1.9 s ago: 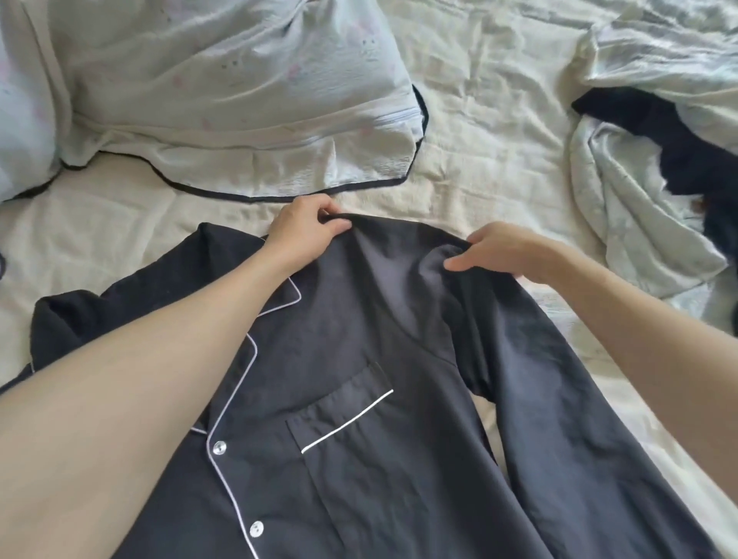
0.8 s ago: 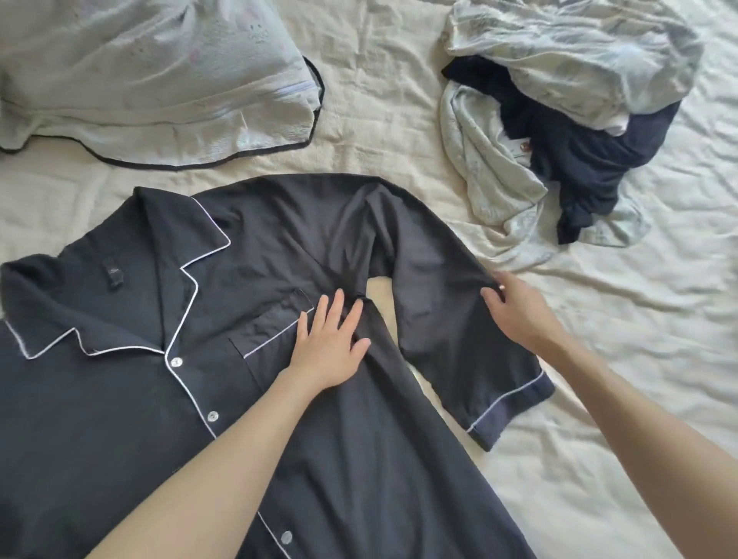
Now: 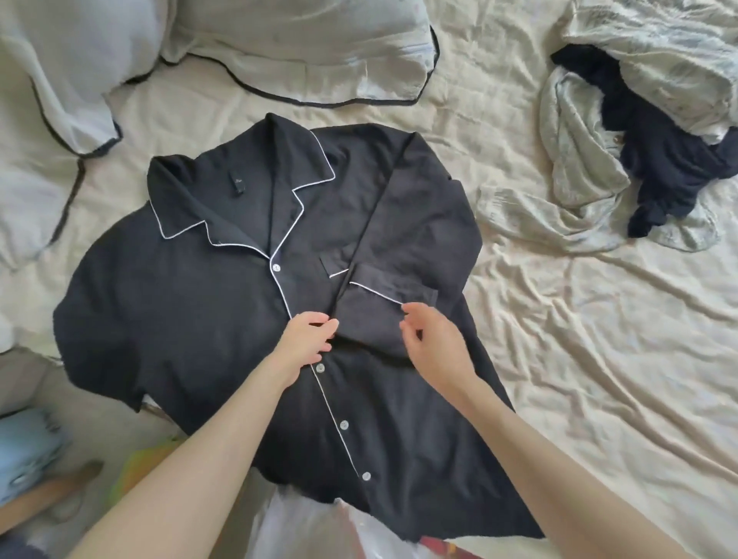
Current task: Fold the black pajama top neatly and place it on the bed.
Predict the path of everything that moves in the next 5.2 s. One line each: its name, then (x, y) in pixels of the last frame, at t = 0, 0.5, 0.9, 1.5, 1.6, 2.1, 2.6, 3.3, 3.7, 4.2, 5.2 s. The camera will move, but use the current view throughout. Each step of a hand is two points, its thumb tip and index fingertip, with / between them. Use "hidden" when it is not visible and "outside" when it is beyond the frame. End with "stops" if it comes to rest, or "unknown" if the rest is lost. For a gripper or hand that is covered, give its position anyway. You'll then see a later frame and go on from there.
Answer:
black pajama top with white piping: (302, 309) (293, 308) (302, 324) (317, 336) (320, 329) (323, 311) (325, 297) (330, 306) (320, 323) (307, 334) (301, 353)
left hand: (338, 321)/(330, 317) (326, 324)/(326, 310) (240, 391)/(241, 375) (320, 249)/(327, 236) (342, 227)/(345, 208) (337, 173)/(331, 169) (381, 129)/(368, 149) (352, 209)/(340, 186) (277, 321)/(270, 323) (238, 366)/(231, 349) (201, 447)/(212, 444)
right hand: (404, 321)/(401, 305) (406, 315)/(404, 318) (318, 394)/(312, 390) (428, 253)/(422, 271) (430, 238)/(418, 254) (432, 250)/(430, 252) (430, 247)/(434, 245) (428, 264)/(426, 272) (362, 358)/(369, 372) (337, 385)/(349, 393) (253, 470)/(251, 453)

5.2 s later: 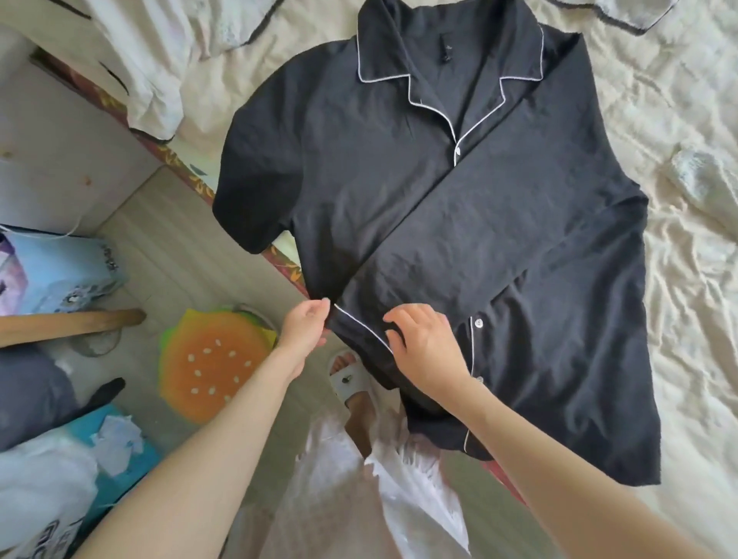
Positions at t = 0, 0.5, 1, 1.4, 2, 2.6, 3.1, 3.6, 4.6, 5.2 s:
black pajama top with white piping: (467, 236) (452, 236) (451, 240) (440, 235) (433, 218) (430, 217) (446, 219) (460, 230) (484, 238) (498, 237)
left hand: (324, 299)/(329, 302) (339, 331)/(333, 324) (335, 359)/(323, 346) (278, 311)/(278, 298) (250, 187)/(242, 177) (198, 205)/(185, 208) (348, 193)/(357, 170) (289, 245)/(273, 221) (357, 271)/(340, 239) (437, 242)/(441, 237)
right hand: (392, 328)/(387, 315) (401, 326)/(397, 283) (407, 328)/(398, 285) (379, 276)/(383, 248) (351, 243)/(347, 197) (352, 242)/(348, 197) (379, 252)/(388, 208) (415, 285)/(434, 245) (471, 313)/(476, 273) (521, 309)/(520, 281)

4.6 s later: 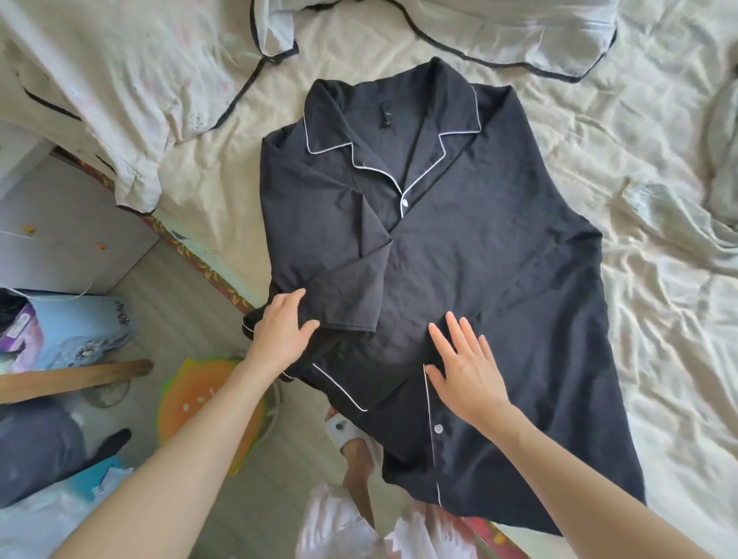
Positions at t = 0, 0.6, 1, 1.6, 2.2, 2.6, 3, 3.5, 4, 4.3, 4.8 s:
black pajama top with white piping: (436, 282) (440, 283) (457, 284) (498, 280) (460, 277) (462, 277) (454, 276) (458, 290) (440, 285) (413, 253) (379, 243)
left hand: (314, 319)/(301, 290) (374, 292)/(378, 286) (446, 331)/(454, 291) (511, 268)/(517, 264) (486, 376)/(490, 347) (454, 380)/(474, 374) (440, 405)/(456, 368) (425, 376)/(430, 349) (304, 283)/(281, 276) (311, 282)/(300, 281) (268, 281)/(274, 284)
right hand: (427, 357)/(432, 317) (472, 352)/(474, 324) (547, 358)/(547, 335) (564, 339)/(559, 324) (577, 364)/(607, 327) (609, 383)/(607, 392) (602, 427)/(593, 443) (625, 421)/(649, 425) (429, 233)/(439, 221) (311, 151)/(324, 137) (270, 127)/(277, 128)

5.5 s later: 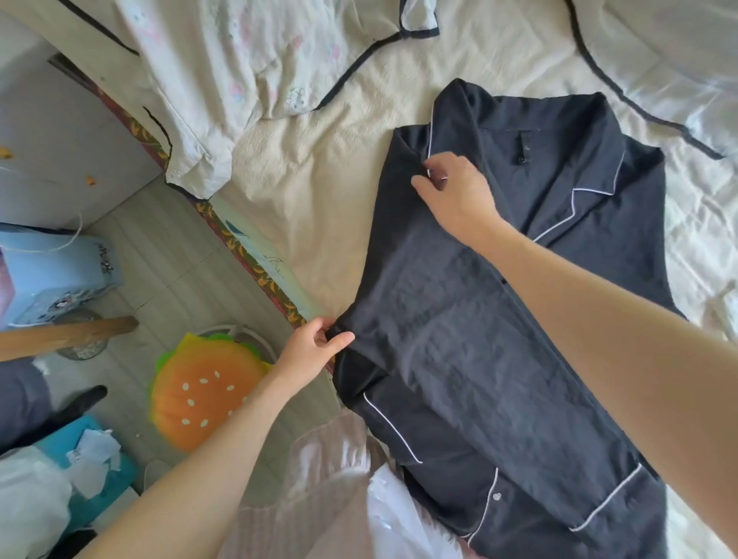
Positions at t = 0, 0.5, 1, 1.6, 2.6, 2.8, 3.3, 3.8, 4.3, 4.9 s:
black pajama top with white piping: (507, 323) (525, 362) (524, 369) (520, 416) (557, 478) (557, 492) outside (625, 558) (562, 367) (543, 299)
left hand: (350, 332)/(343, 324) (322, 364)/(325, 366) (366, 444)/(363, 433) (351, 529)/(348, 543) outside outside outside outside (381, 310)/(361, 294) (372, 184)/(353, 174)
right hand: (416, 175)/(425, 165) (470, 406)/(472, 363) (510, 478)/(518, 438) outside/(565, 541) outside outside outside outside (726, 351)/(735, 347) (707, 224)/(699, 215)

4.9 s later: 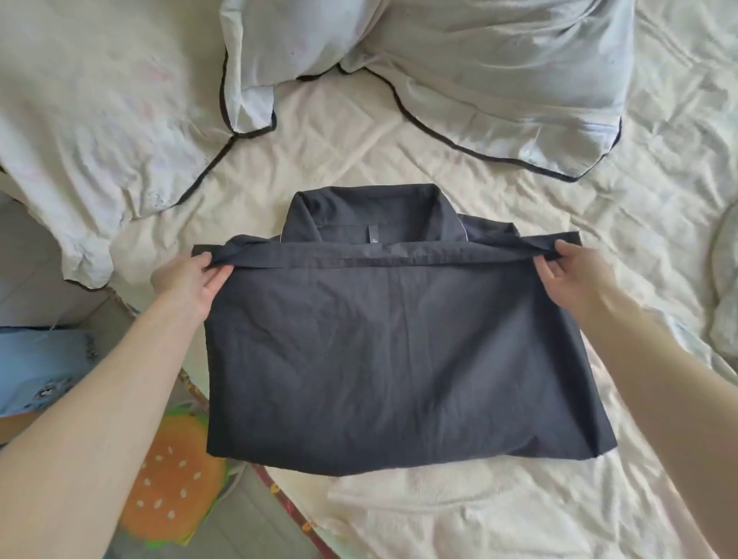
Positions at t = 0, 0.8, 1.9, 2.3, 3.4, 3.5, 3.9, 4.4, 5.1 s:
black pajama top with white piping: (398, 340) (405, 338) (399, 340) (398, 339) (387, 323) (384, 324) (385, 323) (389, 338) (390, 355)
left hand: (210, 256)/(207, 250) (293, 264)/(271, 222) (277, 247)/(257, 196) (220, 233)/(219, 230) (235, 419)/(227, 429) (233, 431)/(243, 443) (219, 434)/(232, 431) (200, 451)/(207, 442) (187, 459)/(184, 452)
right hand: (550, 245)/(548, 237) (467, 233)/(484, 206) (465, 236)/(467, 201) (537, 232)/(559, 233) (587, 393)/(580, 412) (582, 414)/(578, 419) (633, 428)/(636, 432) (595, 432)/(588, 424) (426, 466)/(423, 416)

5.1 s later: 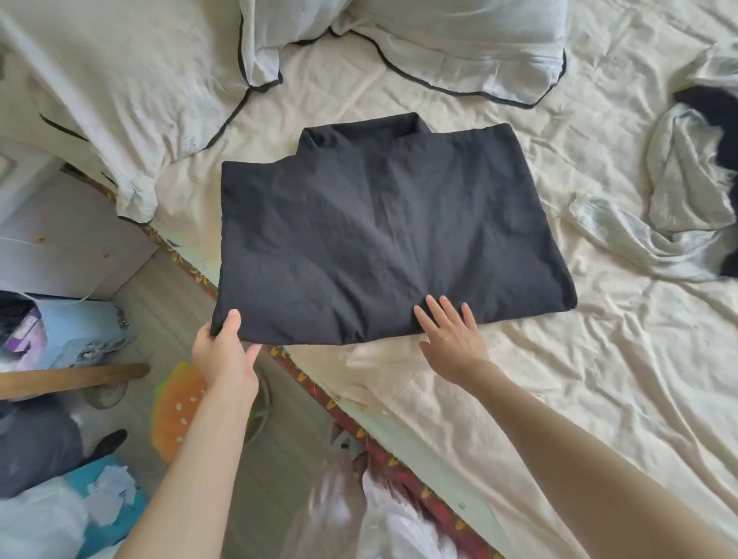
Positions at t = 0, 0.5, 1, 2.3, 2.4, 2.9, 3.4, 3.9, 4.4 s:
black pajama top with white piping: (386, 236) (466, 229) (482, 220) (467, 274) (468, 303) (469, 412) (478, 360) (473, 334) (460, 308)
left hand: (235, 312)/(232, 310) (447, 188)/(442, 194) (495, 319)/(492, 287) (412, 344)/(405, 341) (406, 374)/(401, 370) (390, 494)/(385, 489) (394, 340)/(389, 353) (392, 301)/(395, 299) (389, 257)/(370, 254)
right hand: (422, 333)/(418, 297) (517, 256)/(504, 256) (586, 247)/(574, 264) (559, 349)/(558, 352) (558, 386)/(558, 390) (567, 525)/(574, 535) (586, 382)/(576, 382) (566, 314)/(562, 331) (542, 277)/(553, 264)

